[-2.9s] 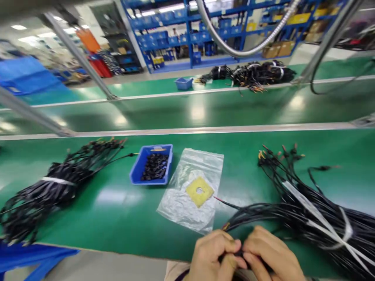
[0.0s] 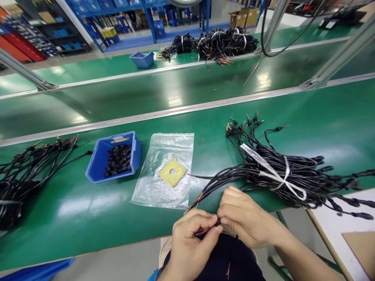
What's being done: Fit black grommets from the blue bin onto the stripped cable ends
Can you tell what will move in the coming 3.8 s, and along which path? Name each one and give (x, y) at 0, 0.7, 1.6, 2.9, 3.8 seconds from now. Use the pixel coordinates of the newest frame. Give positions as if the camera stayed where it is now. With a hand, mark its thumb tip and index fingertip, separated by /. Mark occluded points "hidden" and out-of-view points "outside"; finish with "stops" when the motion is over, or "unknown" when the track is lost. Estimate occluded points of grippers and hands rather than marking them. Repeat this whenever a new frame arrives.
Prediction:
black grommet: (217, 222) (216, 223) (209, 205) (212, 205) (215, 208)
black cable with stripped end: (221, 219) (224, 214) (219, 205) stops
left hand: (219, 226)/(220, 227) (213, 230)/(221, 220) (204, 203)/(205, 204) (204, 203)/(205, 202) (220, 214)/(216, 212)
right hand: (223, 218)/(226, 227) (232, 222)/(228, 229) (223, 208)/(230, 220) (222, 205)/(221, 211) (223, 205)/(224, 215)

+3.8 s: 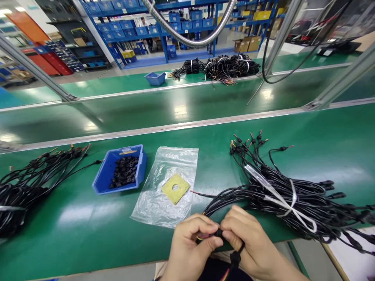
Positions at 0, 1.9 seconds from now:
left hand: (223, 240)/(219, 237) (202, 253)/(219, 264)
right hand: (227, 231)/(227, 242) (218, 234)/(219, 242)

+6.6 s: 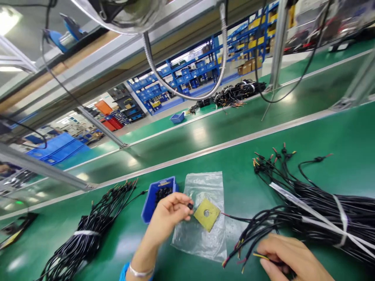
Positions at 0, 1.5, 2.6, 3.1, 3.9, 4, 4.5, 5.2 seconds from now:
black grommet: (190, 206) hidden (243, 250) (246, 253) (251, 255) (254, 258) (261, 262) (261, 266)
black cable with stripped end: (268, 258) (257, 253) (253, 249) (254, 252) (268, 261) (268, 266) (269, 264) (266, 266)
left hand: (191, 207)/(190, 203) (229, 233)/(235, 228) (246, 254)/(239, 247) (248, 258)/(242, 253) (255, 261)/(246, 254) (258, 266)/(250, 258) (266, 269)/(251, 249) (265, 270)/(261, 266)
right hand: (264, 252)/(264, 262) (260, 254)/(254, 257) (255, 248)/(252, 256) (258, 250)/(255, 261) (279, 262)/(275, 271) (279, 263)/(274, 273) (275, 263)/(271, 271) (275, 262)/outside

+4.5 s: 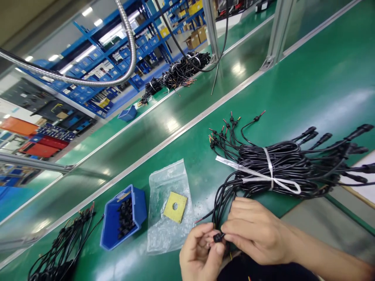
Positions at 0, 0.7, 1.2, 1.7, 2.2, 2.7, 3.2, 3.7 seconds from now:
black grommet: (218, 237) (222, 237) (225, 237) (224, 235) (219, 234) (227, 236) (226, 235) (245, 244)
black cable with stripped end: (225, 235) (225, 235) (227, 234) (226, 232) (224, 227) (229, 233) (229, 231) (242, 224)
left hand: (221, 242)/(211, 228) (224, 241)/(222, 237) (223, 238)/(224, 235) (226, 240)/(224, 236) (222, 237)/(220, 237) (230, 238)/(227, 241) (219, 243)/(217, 233) (214, 233)/(210, 214)
right hand: (228, 232)/(228, 239) (230, 229)/(237, 242) (228, 231)/(239, 244) (229, 230)/(231, 239) (226, 228)/(223, 231) (229, 227)/(232, 237) (230, 230)/(230, 235) (250, 231)/(243, 239)

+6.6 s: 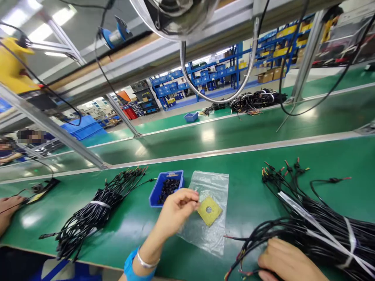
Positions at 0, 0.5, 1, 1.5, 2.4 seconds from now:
black grommet: (197, 203) (213, 221) (238, 247) (243, 251) (244, 251)
black cable with stripped end: hidden (260, 266) (263, 259) (261, 256) (263, 264)
left hand: (192, 201)/(198, 201) (213, 212)/(223, 206) (240, 253)/(236, 247) (245, 254)/(240, 248) (245, 254)/(242, 248)

